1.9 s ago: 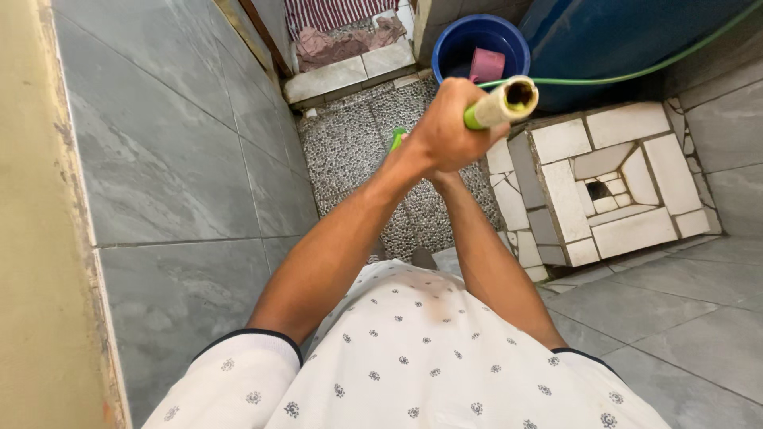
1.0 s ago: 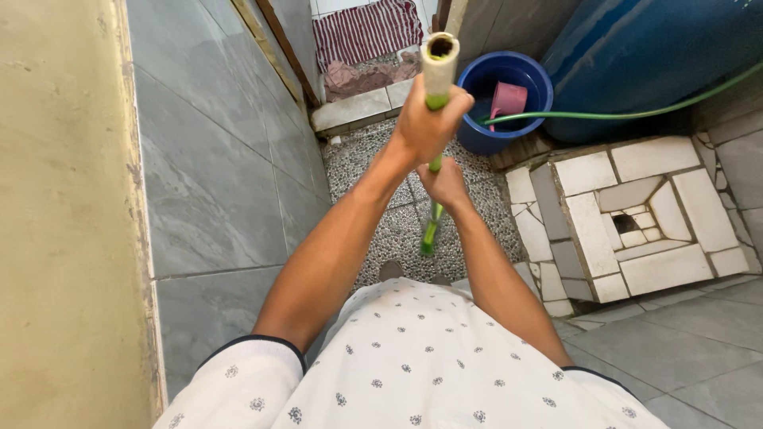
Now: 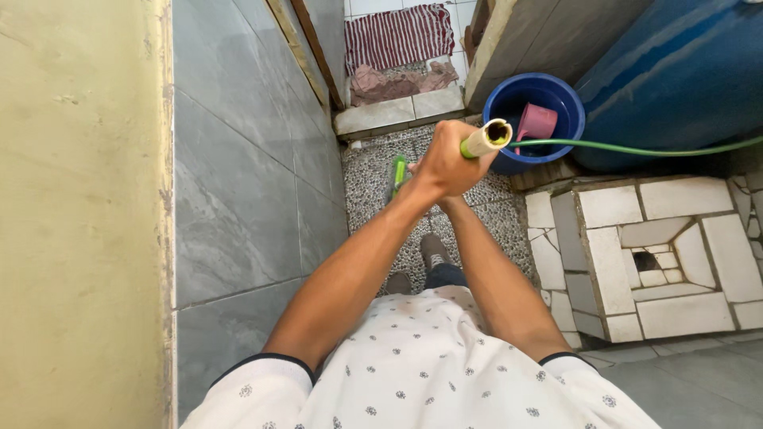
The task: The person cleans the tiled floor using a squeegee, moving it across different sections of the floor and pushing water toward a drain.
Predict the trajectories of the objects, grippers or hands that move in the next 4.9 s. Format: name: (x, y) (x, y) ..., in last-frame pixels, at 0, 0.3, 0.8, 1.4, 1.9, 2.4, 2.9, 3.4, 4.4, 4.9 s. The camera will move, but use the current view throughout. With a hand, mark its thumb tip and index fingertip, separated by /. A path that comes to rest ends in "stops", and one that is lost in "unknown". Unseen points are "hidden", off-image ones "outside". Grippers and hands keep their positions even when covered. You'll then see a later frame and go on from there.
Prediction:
green long-handled squeegee: (469, 148) (456, 85) (494, 68) (461, 60) (435, 58) (427, 40) (459, 63) (442, 56) (390, 31) (378, 70)
left hand: (497, 144)/(481, 158) (492, 56)/(479, 77) (529, 39)/(516, 53) (489, 25)/(482, 47) (466, 13)/(467, 35) outside/(456, 16) (494, 26)/(483, 45) (466, 22)/(467, 45) outside/(394, 8) outside/(370, 9)
right hand: (411, 164)/(418, 164) (427, 136)/(429, 126) (418, 118)/(431, 124) (412, 114)/(409, 112) (436, 103)/(438, 107) (416, 97)/(417, 94) (403, 112)/(404, 109) (414, 112)/(414, 107) (362, 101)/(360, 93) (368, 91)/(371, 88)

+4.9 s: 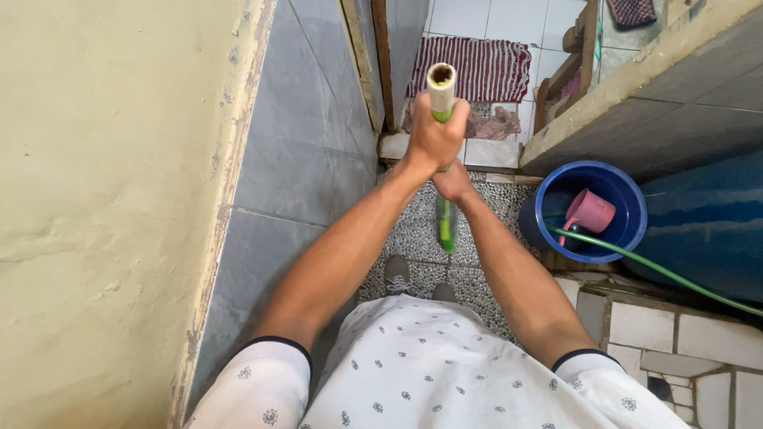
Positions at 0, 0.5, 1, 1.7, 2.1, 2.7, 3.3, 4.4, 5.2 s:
green long-handled squeegee: (442, 164) (424, 162) (449, 145) (423, 98) (451, 122) (449, 123) (454, 131) (429, 112) (473, 126)
left hand: (465, 104)/(459, 128) (461, 95)/(444, 121) (448, 101)/(441, 106) (456, 63)/(447, 96) (484, 102)/(474, 121) (482, 107)/(467, 125) (480, 112)/(471, 128) (458, 91)/(456, 115) (505, 60)/(492, 62)
right hand: (423, 166)/(427, 159) (408, 165)/(414, 168) (435, 154)/(442, 163) (407, 149)/(412, 142) (414, 146)/(412, 135) (423, 139)/(415, 140) (413, 146)/(407, 132) (421, 163)/(430, 155) (455, 137)/(460, 144)

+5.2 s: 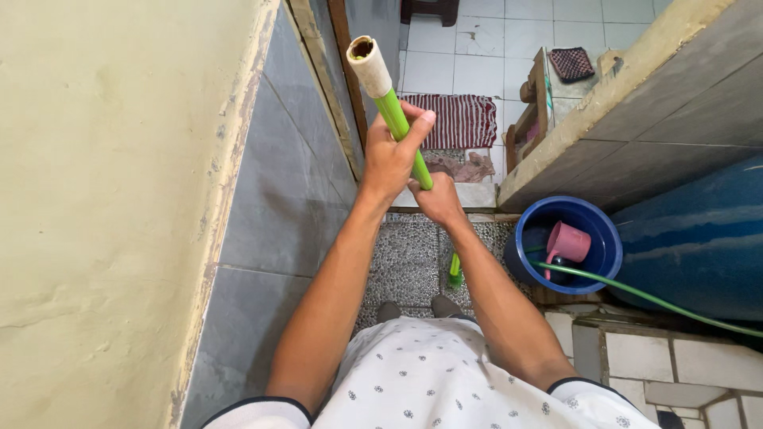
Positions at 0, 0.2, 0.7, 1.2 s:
green long-handled squeegee: (421, 173) (444, 160) (490, 85) outside
left hand: (429, 120)/(422, 121) (449, 133)/(445, 119) (508, 29)/(511, 20) outside
right hand: (412, 182)/(418, 188) (429, 163)/(434, 170) (465, 92)/(464, 101) outside

